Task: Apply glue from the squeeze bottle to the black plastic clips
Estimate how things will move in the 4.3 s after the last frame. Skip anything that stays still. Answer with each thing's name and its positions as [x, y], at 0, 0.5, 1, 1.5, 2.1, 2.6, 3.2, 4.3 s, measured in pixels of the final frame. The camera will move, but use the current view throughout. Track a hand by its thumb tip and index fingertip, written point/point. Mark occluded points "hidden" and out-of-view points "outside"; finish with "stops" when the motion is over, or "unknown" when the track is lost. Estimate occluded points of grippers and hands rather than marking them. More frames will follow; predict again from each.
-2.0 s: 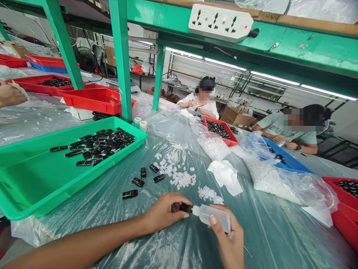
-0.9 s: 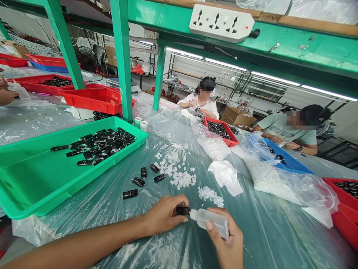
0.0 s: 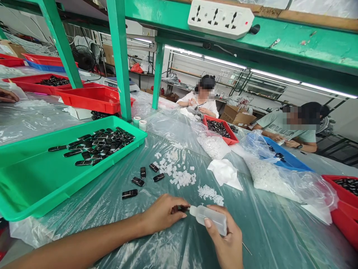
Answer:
right hand: [207, 216]/[209, 211] [208, 215]/[209, 211] [208, 214]/[209, 212] [216, 208]/[210, 207] [209, 212]/[209, 210] [207, 217]/[210, 212] [207, 218]/[210, 215] [213, 213]/[213, 212]

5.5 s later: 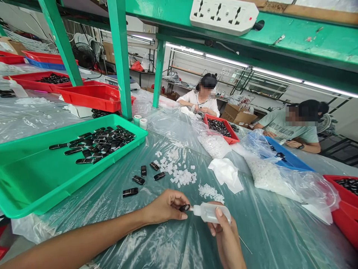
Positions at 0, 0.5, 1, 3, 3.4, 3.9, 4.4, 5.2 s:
translucent glue squeeze bottle: [213, 214] [214, 215] [213, 219] [244, 209] stops
black plastic clip: [183, 208] [185, 208] [184, 208] [185, 216] [186, 219] [186, 219] [186, 218] [185, 216]
pink-handled needle tool: hidden hidden hidden [228, 221] [224, 211] [219, 221] [213, 236] [223, 246]
left hand: [192, 220]/[192, 211] [191, 218]/[192, 211] [188, 215]/[192, 212] [192, 229]/[197, 220] [192, 230]/[198, 223] [192, 231]/[199, 225] [192, 227]/[198, 225] [191, 227]/[197, 221]
right hand: [218, 206]/[208, 207] [214, 210]/[212, 208] [208, 217]/[211, 213] [232, 221]/[235, 224] [222, 216]/[223, 219] [212, 222]/[212, 220] [207, 234]/[203, 228] [216, 237]/[213, 234]

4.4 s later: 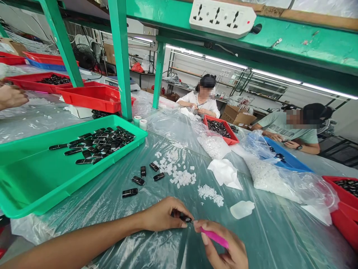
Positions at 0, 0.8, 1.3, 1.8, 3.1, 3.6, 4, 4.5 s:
black plastic clip: [185, 218] [184, 217] [184, 213] [186, 218] [188, 207] [188, 208] [187, 205] [189, 210]
pink-handled needle tool: [211, 235] [221, 245] [224, 225] hidden [231, 241] stops
left hand: [191, 228]/[197, 225] [190, 227]/[196, 222] [191, 223]/[195, 218] [192, 229]/[194, 228] [190, 213]/[184, 227] [191, 210]/[188, 225] [191, 212]/[198, 207] [192, 215]/[192, 226]
right hand: [206, 235]/[202, 228] [214, 237]/[211, 234] [228, 226]/[232, 237] [197, 198]/[191, 200] [195, 207]/[191, 198] [198, 206]/[191, 198] [205, 203]/[201, 202] [198, 206]/[196, 205]

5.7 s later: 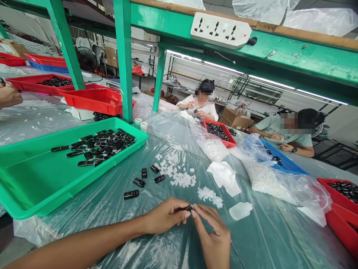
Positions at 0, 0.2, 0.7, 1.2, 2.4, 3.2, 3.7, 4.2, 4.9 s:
translucent glue squeeze bottle: [241, 211] [241, 211] [241, 211] [241, 211] [241, 211] [241, 211] [241, 211] [238, 209] [234, 206]
black plastic clip: [139, 182] [139, 182] [139, 182] [139, 182] [136, 185] [178, 192] [187, 192] [181, 196] [188, 202]
left hand: [193, 212]/[191, 226] [194, 211]/[191, 224] [189, 197]/[193, 223] [194, 212]/[194, 224] [134, 185]/[141, 178] [179, 190]/[184, 188] [192, 183]/[187, 191] [190, 186]/[181, 190] [194, 208]/[194, 202]
right hand: [196, 215]/[192, 208] [195, 216]/[192, 208] [196, 209]/[194, 206] [193, 214]/[192, 208] [188, 222]/[183, 220] [271, 209]/[268, 207] [244, 223]/[242, 210] unknown

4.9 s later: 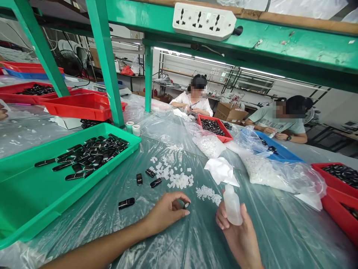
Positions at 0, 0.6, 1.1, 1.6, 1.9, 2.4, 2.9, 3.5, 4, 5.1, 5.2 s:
translucent glue squeeze bottle: [232, 205] [215, 213] [213, 219] [213, 219] [213, 219] [213, 222] [213, 220] [213, 222] [214, 221] [213, 227] [213, 225]
black plastic clip: [185, 206] [187, 211] stops
left hand: [191, 212]/[191, 205] [193, 219]/[196, 211] [194, 220]/[195, 212] [192, 222]/[195, 213] [193, 222]/[195, 212] [192, 221]/[195, 215] [191, 220]/[193, 213] [192, 221]/[193, 216] [194, 221]/[196, 215] [192, 220]/[193, 216] [191, 220]/[193, 216]
right hand: [241, 204]/[230, 206] [219, 207]/[212, 208] [214, 214]/[210, 210] [214, 214]/[211, 210] [214, 215]/[212, 209] [212, 219]/[212, 213] [214, 216]/[211, 211] [213, 218]/[211, 213] [216, 216]/[211, 211] [210, 225]/[210, 218] [210, 224]/[211, 216]

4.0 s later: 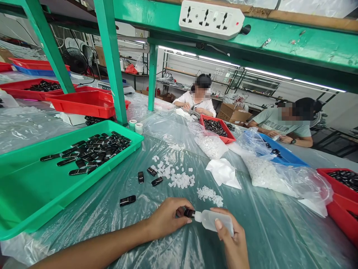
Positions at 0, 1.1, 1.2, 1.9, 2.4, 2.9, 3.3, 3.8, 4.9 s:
translucent glue squeeze bottle: [215, 222] [215, 228] [214, 226] [218, 220] [215, 226] [215, 229] [216, 232] [218, 226] [216, 228]
right hand: [217, 218]/[213, 212] [211, 226]/[212, 219] [211, 225]/[212, 218] [225, 214]/[215, 210] [213, 223]/[212, 218] [211, 227]/[212, 220] [208, 231]/[212, 221] [217, 222]/[216, 217] [212, 227]/[214, 218]

